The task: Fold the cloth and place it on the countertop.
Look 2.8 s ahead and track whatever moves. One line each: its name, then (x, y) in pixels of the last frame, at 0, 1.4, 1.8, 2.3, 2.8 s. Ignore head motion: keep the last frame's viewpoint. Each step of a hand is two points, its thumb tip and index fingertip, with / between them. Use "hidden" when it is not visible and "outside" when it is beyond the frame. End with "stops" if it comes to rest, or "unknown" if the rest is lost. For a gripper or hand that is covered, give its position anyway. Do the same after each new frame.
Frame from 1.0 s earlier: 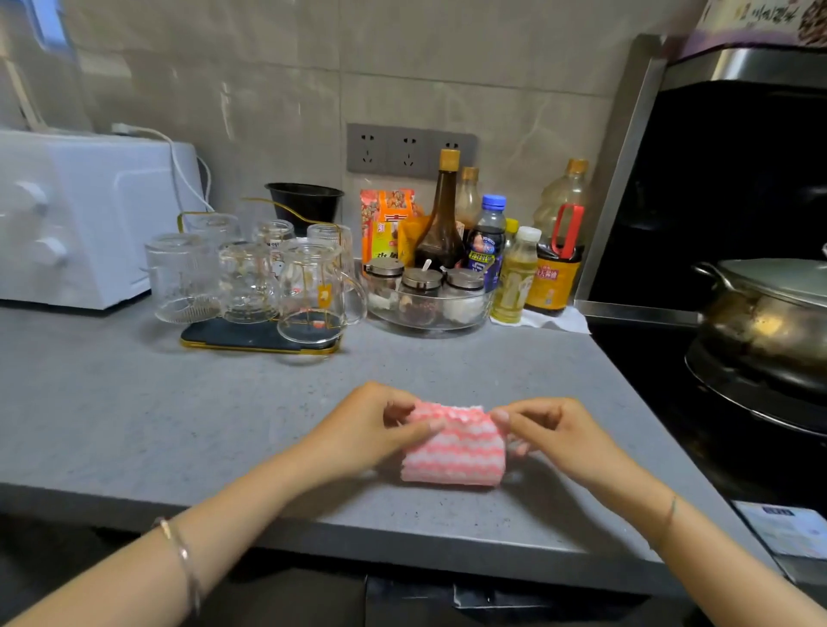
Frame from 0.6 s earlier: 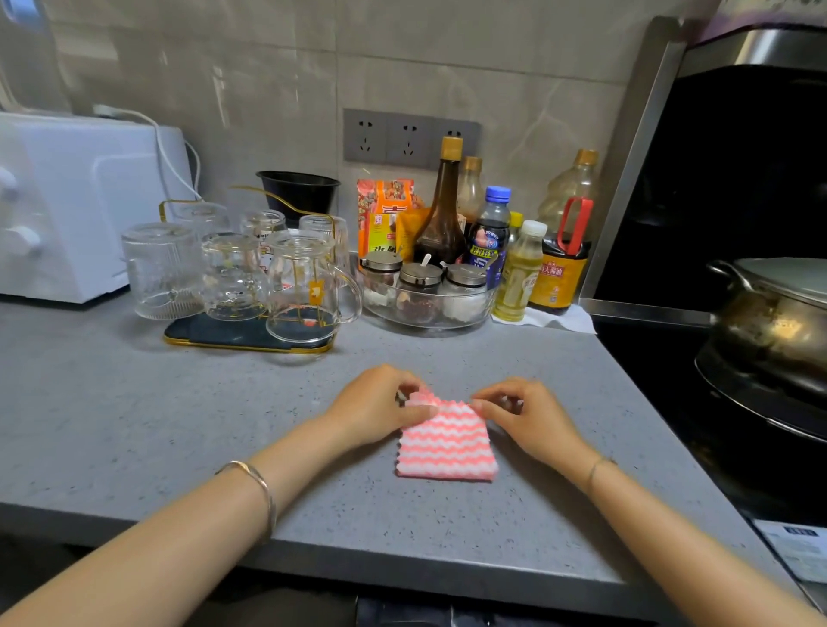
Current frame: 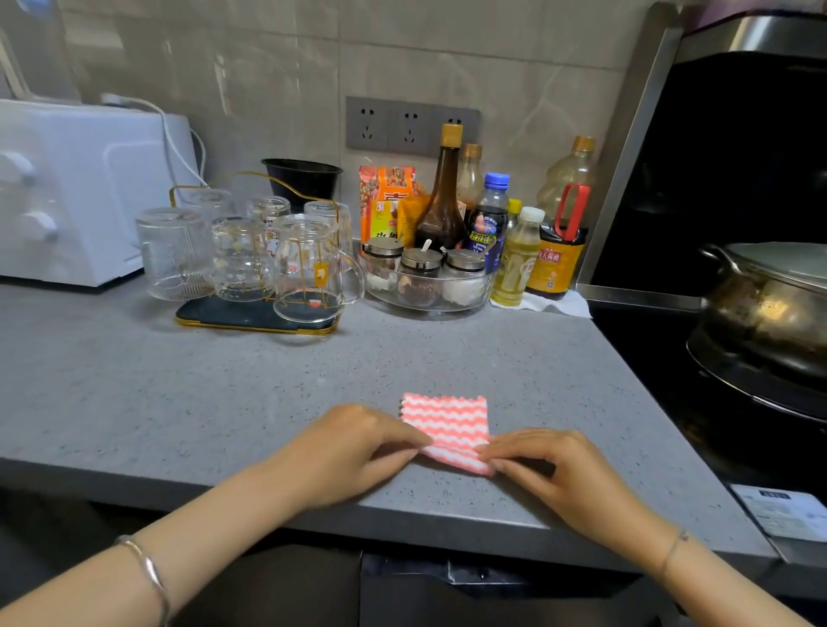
pink and white striped cloth: (447, 432) (447, 432) (448, 424) (393, 318) (367, 322)
left hand: (421, 444)/(438, 436) (338, 363)/(341, 366) (338, 366)/(339, 368) (331, 359)/(331, 353) (332, 358)/(334, 351)
right hand: (489, 467)/(473, 452) (440, 428)/(437, 415) (434, 424)/(434, 414) (393, 315)/(392, 313) (368, 314)/(380, 320)

